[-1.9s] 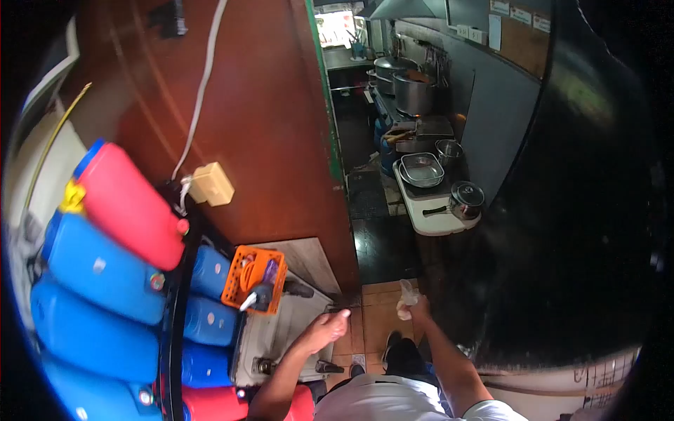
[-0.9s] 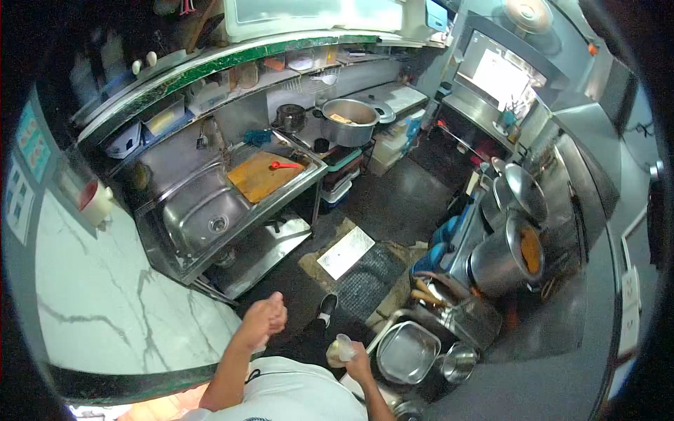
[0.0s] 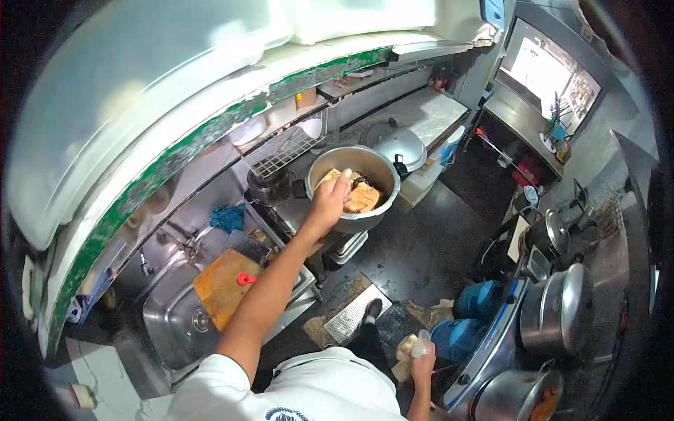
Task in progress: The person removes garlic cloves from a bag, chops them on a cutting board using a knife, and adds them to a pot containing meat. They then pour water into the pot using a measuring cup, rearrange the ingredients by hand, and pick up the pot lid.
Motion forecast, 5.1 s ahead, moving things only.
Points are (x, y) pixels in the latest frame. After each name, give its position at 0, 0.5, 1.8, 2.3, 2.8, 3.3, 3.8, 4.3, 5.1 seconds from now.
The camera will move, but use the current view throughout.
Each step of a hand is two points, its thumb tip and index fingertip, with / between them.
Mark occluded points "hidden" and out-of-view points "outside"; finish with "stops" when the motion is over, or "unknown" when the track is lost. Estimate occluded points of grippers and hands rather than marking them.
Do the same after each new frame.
clear plastic bag of peeled garlic: (414, 345) (436, 221) (288, 226) (278, 254) (270, 223) (275, 246) (285, 251) (245, 296) (226, 289)
red measuring spoon: (249, 279) (249, 279) (249, 279) (249, 279) (249, 279) (249, 279) (249, 279) (249, 279) (304, 226)
left hand: (346, 171)/(344, 196) (357, 153)/(354, 156) (296, 233)/(283, 221) (290, 265)/(278, 252) (279, 246)/(276, 239) (296, 257)/(279, 243) (280, 251)/(276, 244) (228, 308)/(224, 307) (216, 299)/(213, 295)
right hand: (408, 348)/(419, 341) (440, 226)/(441, 218) (290, 194)/(285, 191) (290, 169)/(284, 164) (260, 200)/(260, 204) (274, 176)/(279, 192) (275, 202)/(261, 195) (255, 279)/(255, 278) (305, 234)/(315, 229)

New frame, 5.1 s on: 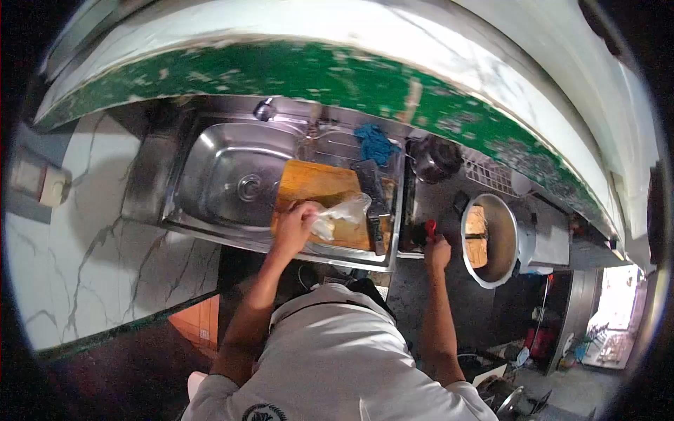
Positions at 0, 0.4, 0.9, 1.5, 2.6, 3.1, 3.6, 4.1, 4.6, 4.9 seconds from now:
clear plastic bag of peeled garlic: (333, 219) (320, 193) (300, 208) (302, 207) (315, 225) (310, 224) (299, 220) (304, 211) (304, 215) (306, 217)
left hand: (313, 216)/(313, 209) (313, 209)/(317, 210) (286, 206)/(289, 204) (283, 215)/(280, 214) (285, 229)/(292, 217) (275, 221)/(279, 218) (301, 229)/(306, 222) (309, 233)/(313, 218) (308, 235)/(310, 215) (304, 233)/(305, 215)
right hand: (426, 236)/(434, 239) (335, 219)/(337, 209) (339, 209)/(341, 209) (360, 203)/(356, 206) (365, 224)/(352, 218) (350, 219)/(345, 215) (331, 229)/(327, 219) (324, 243)/(317, 232) (327, 235)/(330, 226) (321, 233)/(316, 222)

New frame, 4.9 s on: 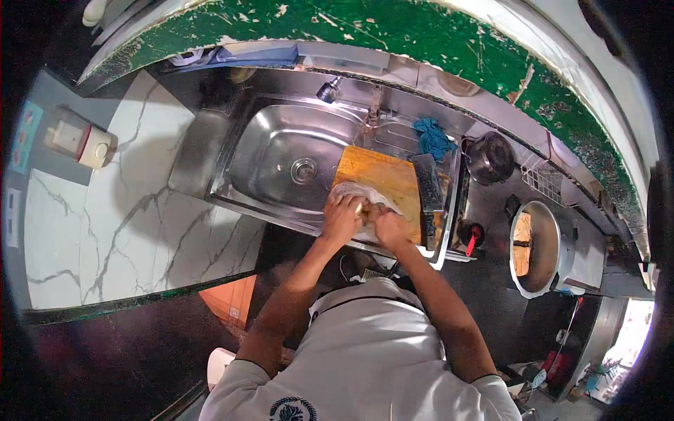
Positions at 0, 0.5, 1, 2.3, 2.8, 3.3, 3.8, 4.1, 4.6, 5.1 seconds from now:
cleaver with black handle: (429, 191) (429, 191) (429, 191) (474, 196) (450, 216) (433, 216) (432, 206) (432, 213) (428, 207) (427, 210)
handful of peeled garlic cloves: hidden hidden (356, 211) (424, 217) (426, 218) (424, 220) (426, 218) (423, 217) (431, 216) (430, 212)
left hand: (359, 220)/(362, 201) (361, 211)/(364, 201) (355, 219)/(358, 201) (429, 223)/(423, 212) (425, 225)/(423, 207) (423, 225)/(423, 212) (423, 222)/(421, 212) stops
right hand: (376, 221)/(372, 209) (371, 215)/(375, 205) (368, 218)/(364, 204) (465, 245)/(476, 227) (453, 254)/(457, 250) (442, 252)/(445, 249) (440, 241)/(443, 238) (441, 251)/(445, 245) (437, 241)/(440, 239) (436, 247)/(439, 244)

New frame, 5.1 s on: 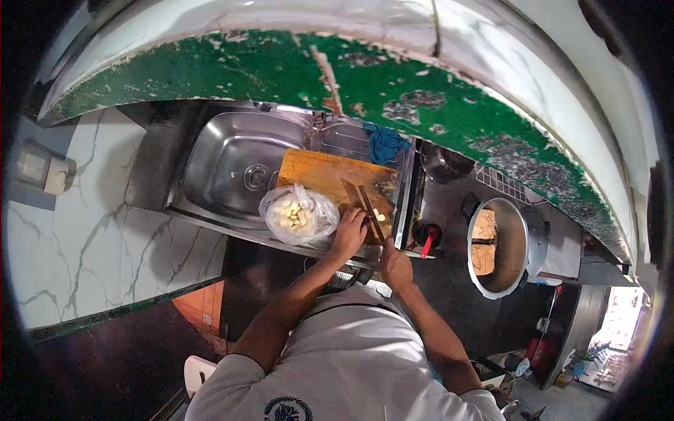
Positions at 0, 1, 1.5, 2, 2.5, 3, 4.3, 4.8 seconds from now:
right hand: (384, 252)/(387, 248) (390, 253)/(395, 243) (385, 252)/(390, 247) (384, 249)/(388, 247) (391, 249)/(396, 236) (392, 248)/(396, 241) (385, 246)/(390, 237) (382, 247)/(385, 242)

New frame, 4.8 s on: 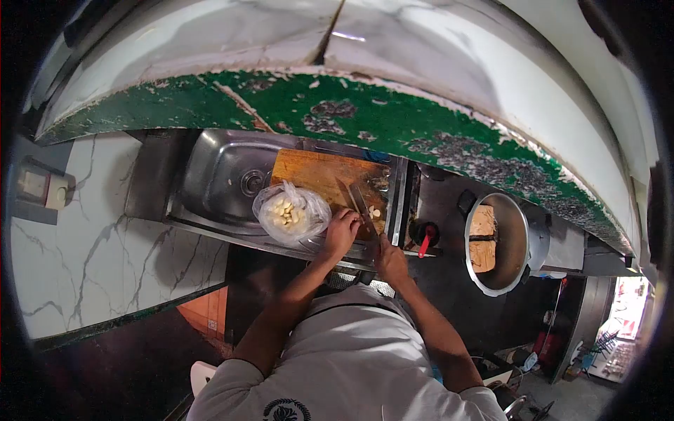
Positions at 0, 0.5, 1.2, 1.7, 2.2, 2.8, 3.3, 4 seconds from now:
few peeled garlic cloves: hidden hidden hidden hidden (271, 211) (348, 219) stops
left hand: (358, 223)/(357, 217) (358, 224)/(355, 218) (299, 221)/(296, 208) (292, 217)/(288, 210) (281, 206)/(280, 198) (351, 221)/(349, 215) stops

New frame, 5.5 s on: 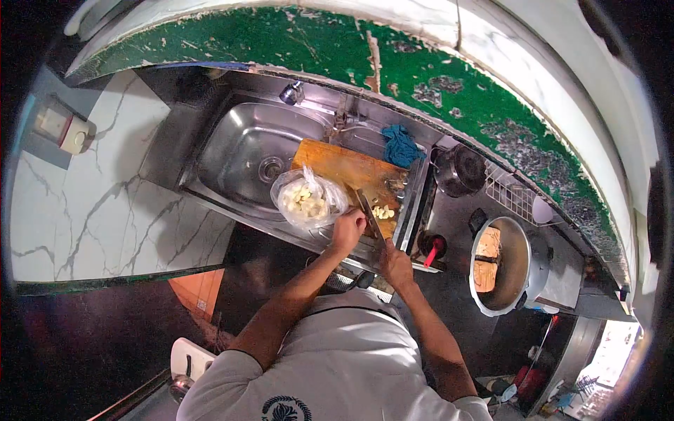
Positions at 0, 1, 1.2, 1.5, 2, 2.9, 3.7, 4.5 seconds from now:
left hand: (363, 220)/(362, 218) (345, 211)/(344, 206) (304, 203)/(302, 194) (320, 212)/(318, 197) (324, 200)/(317, 192) (326, 205)/(324, 200) (318, 202)/(319, 196) (367, 220)/(366, 216)

